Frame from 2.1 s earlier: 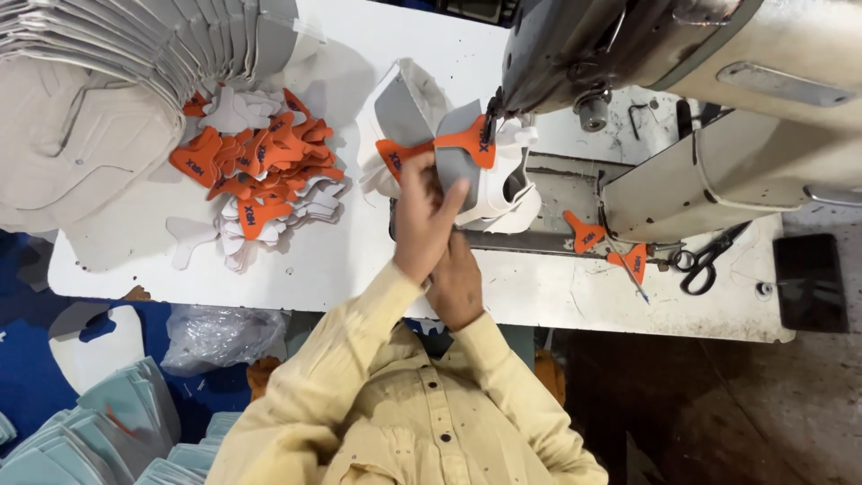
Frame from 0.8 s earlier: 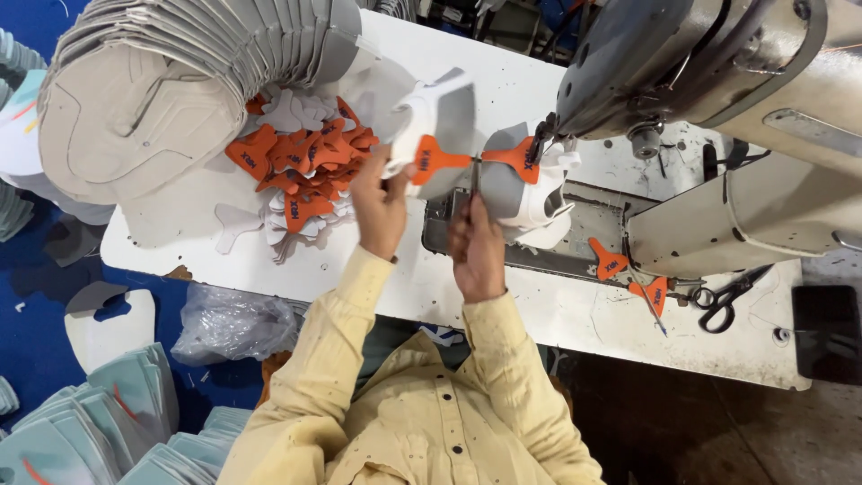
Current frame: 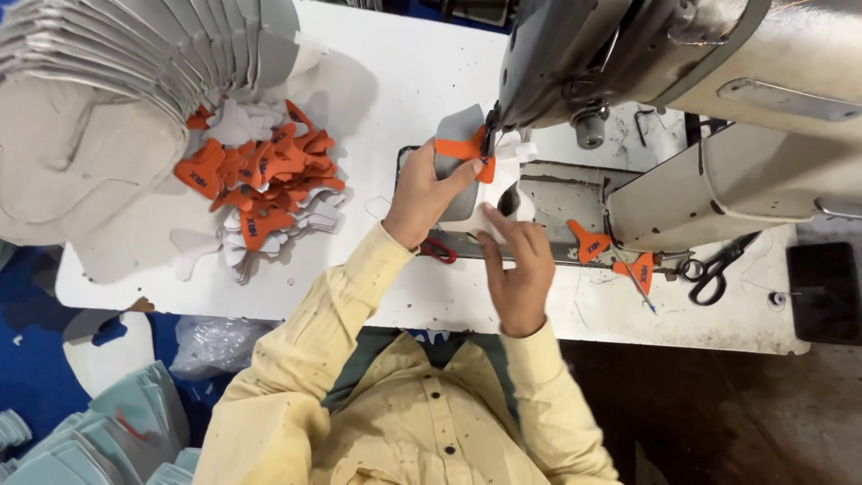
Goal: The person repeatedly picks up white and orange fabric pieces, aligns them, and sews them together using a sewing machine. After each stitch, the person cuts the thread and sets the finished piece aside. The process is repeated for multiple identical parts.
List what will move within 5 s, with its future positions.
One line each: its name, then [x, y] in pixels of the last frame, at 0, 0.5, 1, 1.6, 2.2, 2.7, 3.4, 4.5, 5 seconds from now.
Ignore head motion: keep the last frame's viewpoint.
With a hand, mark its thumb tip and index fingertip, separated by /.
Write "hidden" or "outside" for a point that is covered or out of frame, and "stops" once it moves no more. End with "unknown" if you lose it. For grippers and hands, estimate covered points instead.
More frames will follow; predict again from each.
white and grey shoe upper with orange patch: [478, 168] [481, 159] [482, 164] [477, 162] [478, 168] [472, 167] [469, 151] [477, 119] [481, 107]
left hand: [480, 166]/[475, 159] [483, 141]/[482, 129] [476, 132]/[471, 122] [443, 132]/[449, 137] [448, 187]/[454, 152] [481, 225]/[477, 185] [479, 202]/[478, 158] [456, 153]/[467, 135] [474, 141]/[472, 99]
right hand: [478, 236]/[486, 211] [496, 215]/[499, 183] [509, 200]/[505, 167] [511, 191]/[506, 161] [517, 190]/[503, 168] [525, 155]/[515, 152] [540, 142]/[518, 131] [785, 213]/[839, 180] unknown

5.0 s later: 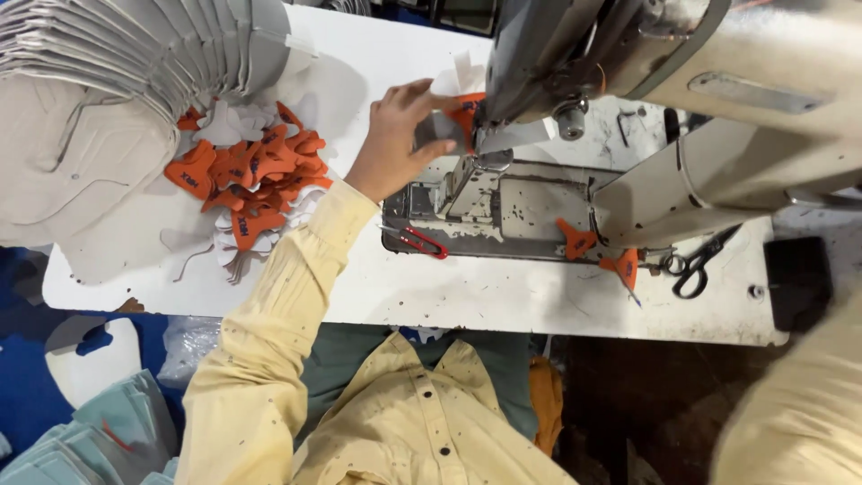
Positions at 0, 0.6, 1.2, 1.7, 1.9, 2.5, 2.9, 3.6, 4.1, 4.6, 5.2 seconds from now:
white and grey shoe upper with orange patch: [465, 119] [441, 141] [432, 172] [432, 172] [432, 172] [414, 155] [357, 157] [371, 177] stops
red thread snips: [419, 241] [419, 241] [419, 241] [419, 241] [419, 241] [422, 275] [421, 260] [442, 287] [436, 287] [454, 296] [482, 293]
black scissors: [698, 261] [698, 261] [712, 288] [572, 273] [589, 245] [563, 273] stops
left hand: [459, 150]/[456, 111] [416, 166]/[421, 151] [405, 311]/[395, 293] [405, 317]/[399, 303] [396, 307]/[390, 296] [418, 201]/[412, 183] [348, 204]/[341, 202] [472, 183]/[469, 170] [468, 198]/[457, 203] [466, 176]/[471, 183] [388, 293]/[397, 291]

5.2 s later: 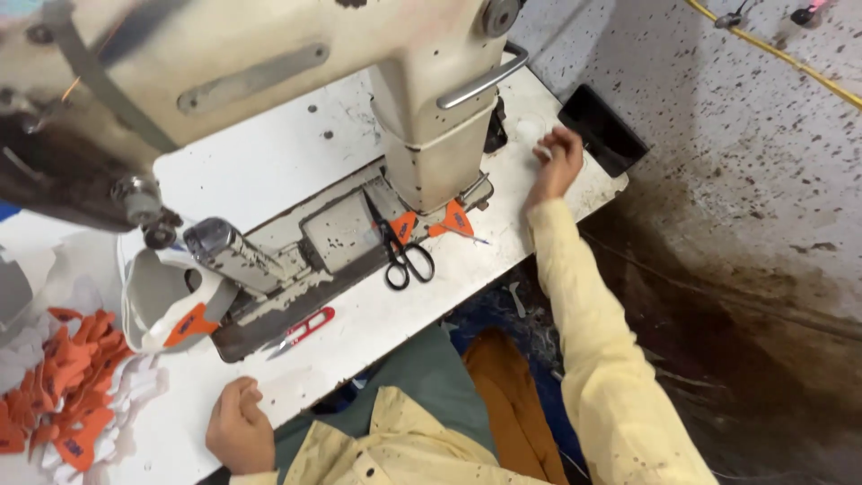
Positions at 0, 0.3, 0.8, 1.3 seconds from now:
left hand: [247, 389]/[255, 381] [252, 407]/[259, 396] [248, 380]/[251, 378] [252, 392]/[257, 390]
right hand: [553, 145]/[555, 131] [524, 101]/[521, 89] [504, 129]/[490, 114] [524, 79]/[528, 63]

